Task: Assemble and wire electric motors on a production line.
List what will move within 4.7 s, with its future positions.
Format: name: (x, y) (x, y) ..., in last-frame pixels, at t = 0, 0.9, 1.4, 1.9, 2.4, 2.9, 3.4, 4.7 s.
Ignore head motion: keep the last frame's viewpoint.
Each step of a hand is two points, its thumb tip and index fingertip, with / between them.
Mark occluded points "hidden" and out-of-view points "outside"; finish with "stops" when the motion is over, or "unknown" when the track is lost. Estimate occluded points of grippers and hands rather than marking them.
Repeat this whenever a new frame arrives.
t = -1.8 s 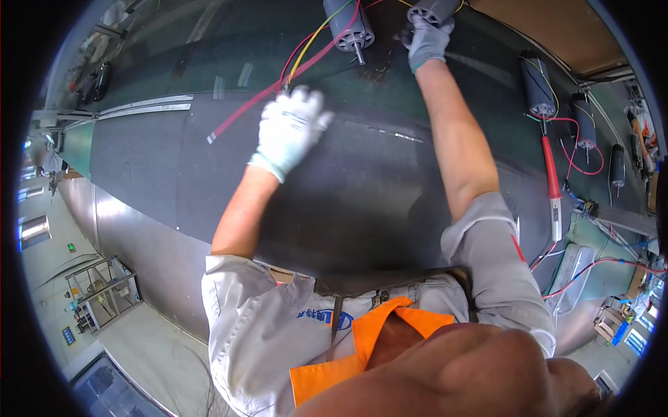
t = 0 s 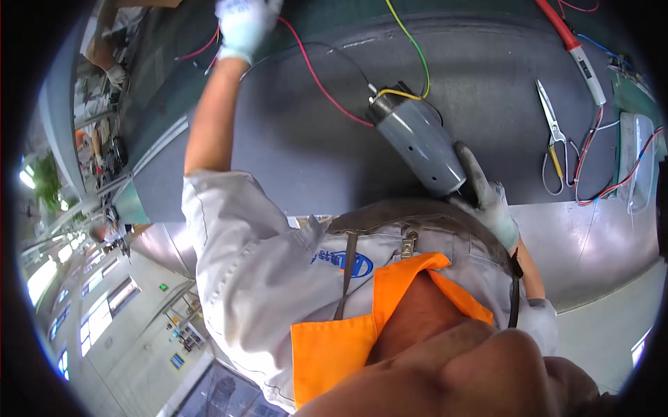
grey cylindrical motor with wires: (416, 144) (389, 161) (405, 182) (382, 129) (407, 160) (413, 175) (396, 186) (436, 195)
white cable tie: hidden hidden hidden hidden hidden (582, 143) (405, 142) hidden
left hand: (279, 1)/outside (356, 128)/(335, 94) (369, 114)/(369, 111) (352, 89)/(345, 119) (391, 103)/(385, 104) (412, 115)/(390, 140) (396, 121)/(392, 148) (454, 135)/(459, 124)
right hand: (450, 198)/(460, 144) (409, 74)/(377, 52) (457, 241)/(455, 221) (398, 205)/(386, 180) (589, 130)/(589, 113) (615, 143)/(614, 127) (429, 171)/(409, 164) (472, 138)/(473, 123)

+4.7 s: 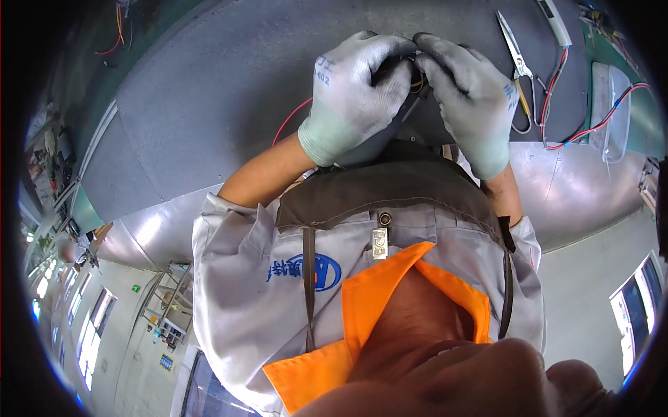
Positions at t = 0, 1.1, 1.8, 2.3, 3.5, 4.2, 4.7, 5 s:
grey cylindrical motor with wires: (384, 127) (368, 139) (381, 112) (387, 116) (360, 194) outside outside outside
scissors with yellow grip: (521, 71) (521, 71) (504, 72) (495, 73) (495, 56) (497, 47) stops
blue test lead with clip: hidden hidden hidden hidden hidden outside outside (564, 6)
white cable tie: hidden (428, 80) (467, 70) (420, 26) (263, 163) hidden hidden hidden
left hand: (403, 60)/(409, 46) (387, 111)/(403, 92) (450, 78)/(433, 66) (424, 12)/(436, 25) (267, 175)/(315, 127) (281, 5)/outside (182, 15)/(186, 4) (239, 92)/(265, 74)
right hand: (426, 61)/(426, 44) (458, 29)/(434, 21) (475, 104)/(479, 71) (503, 143)/(510, 104) (488, 79)/(504, 40) outside (555, 20)/(559, 12) outside

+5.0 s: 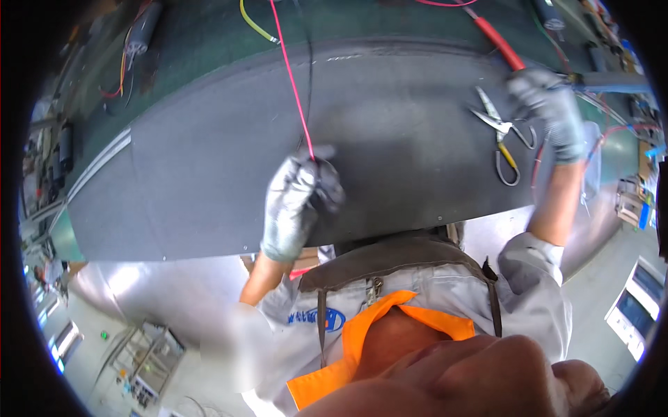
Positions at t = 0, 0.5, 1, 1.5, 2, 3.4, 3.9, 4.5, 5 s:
grey cylindrical motor with wires: outside outside outside outside outside outside outside (312, 29) (371, 176)
blue test lead with clip: (547, 81) (537, 152) (511, 130) (498, 119) (462, 111) (465, 103) (542, 26) hidden hidden
red and white test probe: (501, 44) (501, 44) (501, 44) (501, 44) (505, 65) (532, 65) stops
left hand: (303, 166)/(321, 152) (338, 140)/(355, 122) (352, 115)/(374, 102) (366, 109)/(386, 97) (335, 103)/(354, 90) (344, 69)/(356, 72) (202, 109)/(180, 92) (280, 34)/(286, 28) (316, 157)/(325, 150)
right hand: (508, 84)/(503, 79) (436, 139)/(427, 83) (428, 147)/(391, 85) (415, 130)/(385, 77) (522, 94)/(521, 66) (455, 108)/(437, 74) (326, 9)/outside (363, 61)/(343, 44) (391, 128)/(374, 97)

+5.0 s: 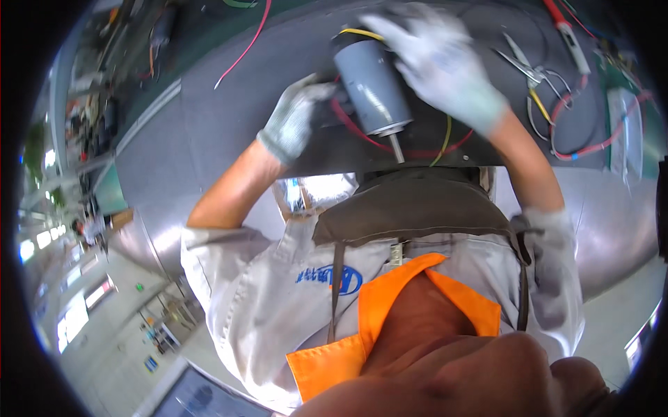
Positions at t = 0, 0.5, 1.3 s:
grey cylindrical motor with wires: (371, 85) (361, 95) (405, 99)
left hand: (336, 86)/(348, 85) (336, 46)/(330, 80) (378, 48)/(372, 72)
right hand: (408, 64)/(387, 35) (299, 213)/(295, 204) (624, 170)/(628, 163)

